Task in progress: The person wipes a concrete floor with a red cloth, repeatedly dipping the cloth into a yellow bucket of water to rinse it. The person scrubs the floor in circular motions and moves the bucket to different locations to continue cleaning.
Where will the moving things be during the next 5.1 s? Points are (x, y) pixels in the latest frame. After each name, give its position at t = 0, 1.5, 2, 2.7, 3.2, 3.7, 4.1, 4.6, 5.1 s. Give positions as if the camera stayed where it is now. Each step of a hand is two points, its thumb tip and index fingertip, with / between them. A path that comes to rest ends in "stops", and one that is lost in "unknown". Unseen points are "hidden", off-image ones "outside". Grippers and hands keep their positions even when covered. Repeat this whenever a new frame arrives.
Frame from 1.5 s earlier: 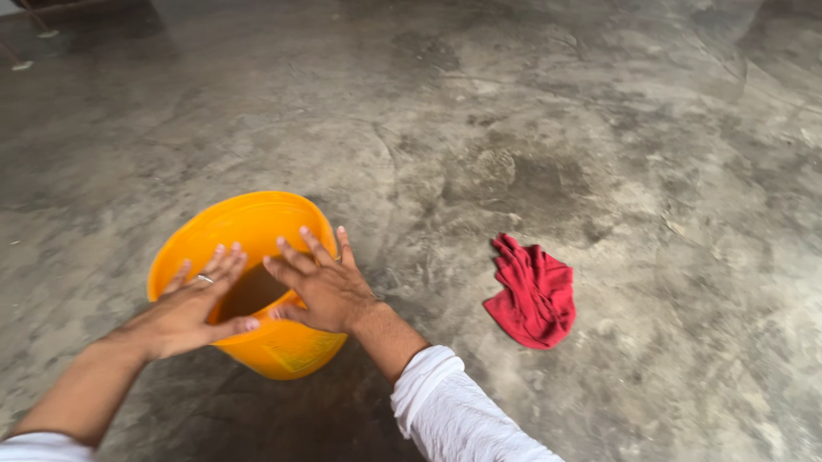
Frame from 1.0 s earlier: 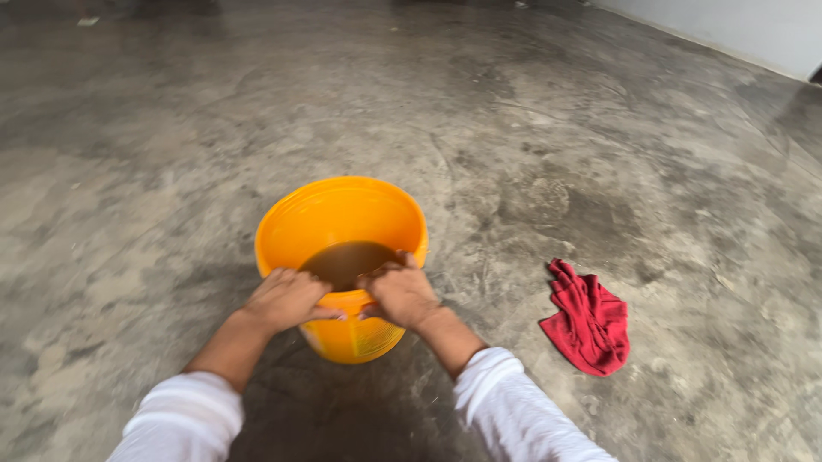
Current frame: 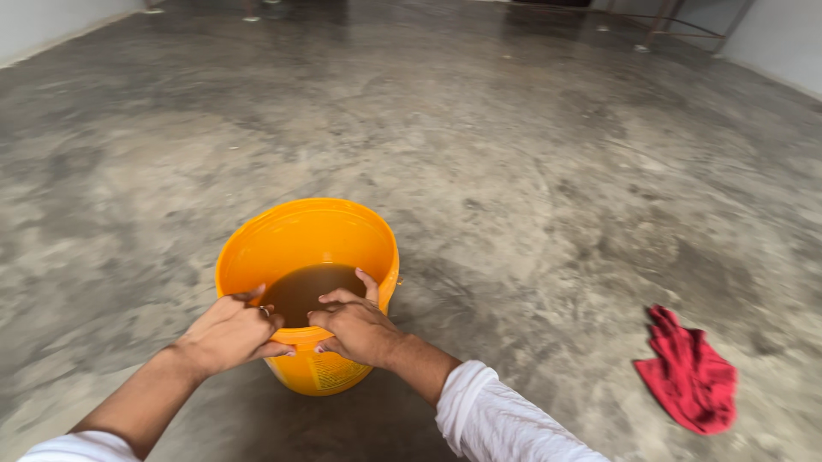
yellow plastic bucket: (310, 293) outside outside outside outside outside outside hidden hidden
left hand: (286, 355)/(267, 329) outside outside (205, 334)/(198, 272) (259, 319)/(255, 258) (308, 305)/(301, 246) (411, 294)/(403, 241) (504, 298)/(497, 256) (518, 305)/(514, 264)
right hand: (322, 358)/(312, 326) outside (59, 403)/(29, 354) (349, 307)/(348, 266) (400, 272)/(404, 231) (452, 293)/(451, 249) (544, 288)/(547, 249) (578, 349)/(596, 324) (636, 361)/(647, 334)

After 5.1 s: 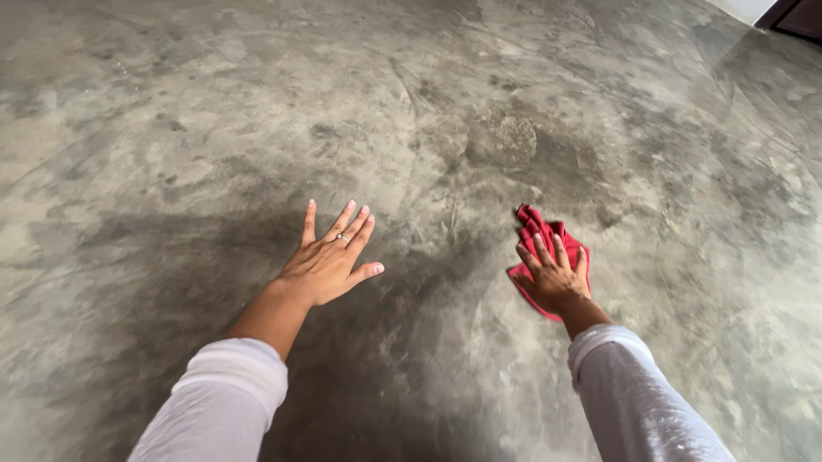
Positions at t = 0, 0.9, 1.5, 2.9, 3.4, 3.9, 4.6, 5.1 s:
red cloth: (550, 262) (541, 253) (393, 255) (437, 234) (260, 225) (191, 253) (156, 241) (315, 162)
left hand: (380, 263)/(369, 213) (423, 253)/(419, 214) (392, 252)/(394, 215) (273, 241)/(258, 209) (215, 240)/(191, 210) (167, 230)/(133, 205) (145, 239)/(108, 214) (248, 201)/(230, 173)
right hand: (510, 276)/(517, 244) (501, 247)/(528, 232) (367, 285)/(358, 267) (405, 230)/(424, 214) (235, 255)/(235, 227) (182, 290)/(175, 276) (154, 265)/(145, 254) (301, 177)/(299, 157)

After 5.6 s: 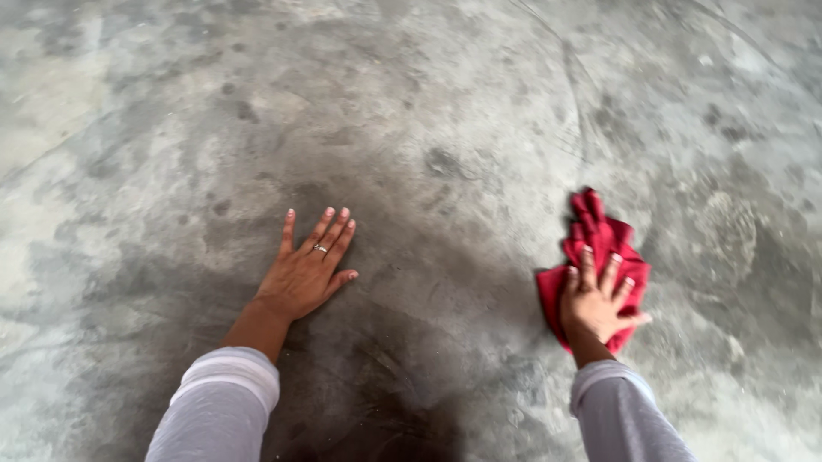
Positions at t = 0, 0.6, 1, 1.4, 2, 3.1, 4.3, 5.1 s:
red cloth: (596, 272) (533, 305) (328, 256) (244, 230) (513, 187) (362, 201) outside (264, 250)
left hand: (357, 275)/(353, 224) (353, 282)/(359, 226) (239, 273)/(215, 220) (216, 274)/(177, 232) (280, 266)/(261, 223) (227, 263)/(190, 213) outside (66, 363)/(11, 321)
right hand: (570, 269)/(588, 248) (490, 293)/(526, 273) (283, 279)/(294, 242) (225, 262)/(210, 228) (485, 191)/(498, 166) (326, 208)/(344, 179) outside (240, 264)/(248, 229)

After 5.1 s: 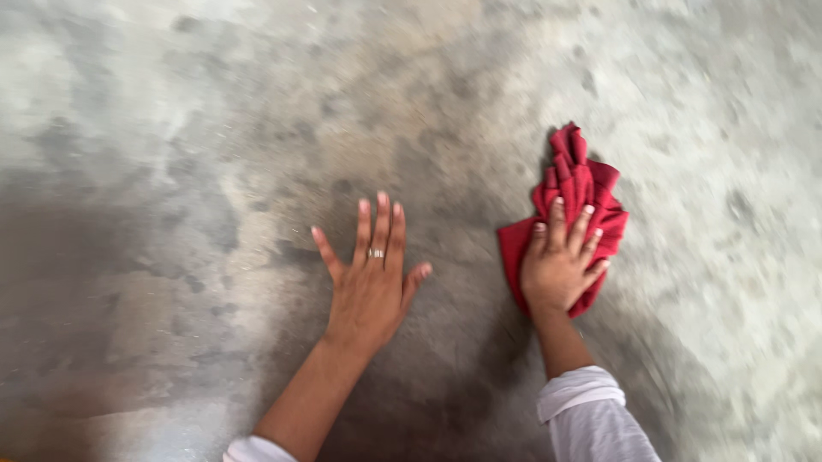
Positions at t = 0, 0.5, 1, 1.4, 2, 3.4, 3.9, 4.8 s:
red cloth: (568, 223) (475, 251) (501, 327) (639, 408) outside outside outside outside
left hand: (427, 263)/(395, 206) (514, 274)/(508, 214) (544, 353)/(544, 290) (598, 419)/(615, 358) outside outside outside outside
right hand: (533, 225)/(555, 196) (433, 294)/(459, 246) (459, 350)/(491, 309) (604, 409)/(628, 381) outside outside outside outside

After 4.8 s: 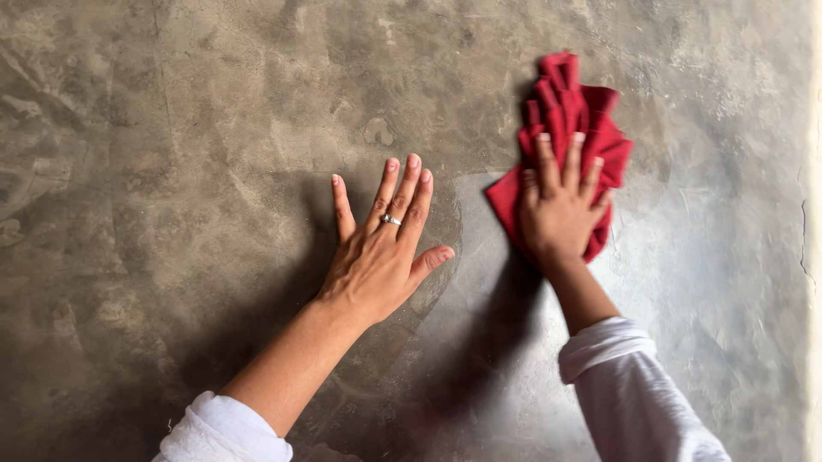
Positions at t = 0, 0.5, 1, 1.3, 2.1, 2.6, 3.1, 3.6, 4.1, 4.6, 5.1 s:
red cloth: (564, 160) (428, 164) (390, 252) (492, 259) (581, 283) (484, 280) (377, 302) (405, 302) (520, 314) (557, 324) (565, 325)
left hand: (450, 250)/(424, 171) (448, 272)/(412, 187) (472, 305)/(437, 206) (471, 311)/(437, 217) (432, 285)/(382, 210) (437, 267)/(395, 194) (259, 264)/(198, 187) (335, 314)/(285, 244) (364, 397)/(326, 329) outside/(253, 448) outside
right hand: (526, 173)/(544, 135) (387, 216)/(396, 163) (370, 295)/(361, 241) (466, 287)/(462, 245) (542, 289)/(566, 255) (451, 320)/(444, 274) (343, 350)/(324, 302) (374, 339)/(361, 292) (488, 337)/(497, 290) (524, 338)/(542, 294) (530, 335)/(553, 296)

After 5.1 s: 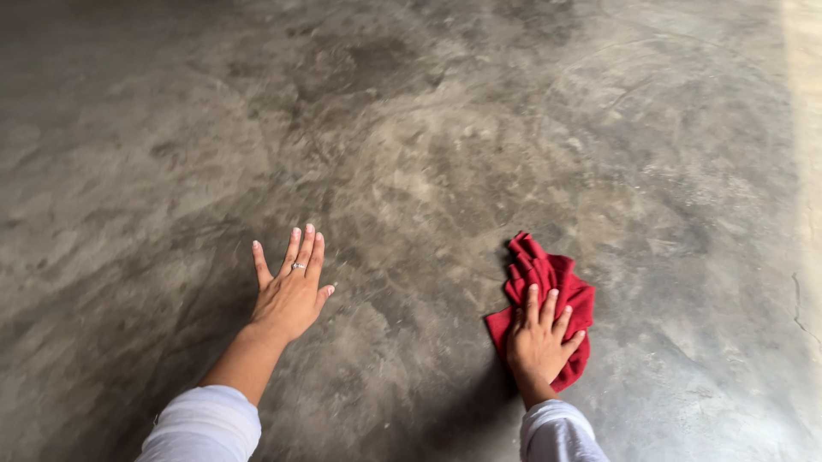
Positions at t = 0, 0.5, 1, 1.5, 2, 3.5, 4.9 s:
red cloth: (545, 311) (470, 314) (367, 357) (340, 367) (381, 305) (226, 437) (296, 283)
left hand: (330, 288)/(319, 237) (299, 303)/(284, 253) (315, 338)/(300, 287) (271, 370)/(251, 324) (242, 364)/(219, 314) (155, 442)/(112, 403) (195, 409)/(156, 376)
right hand: (518, 313)/(536, 286) (453, 330)/(457, 292) (344, 393)/(330, 360) (325, 400)/(310, 369) (358, 324)/(359, 293) outside/(188, 458) (278, 306)/(269, 277)

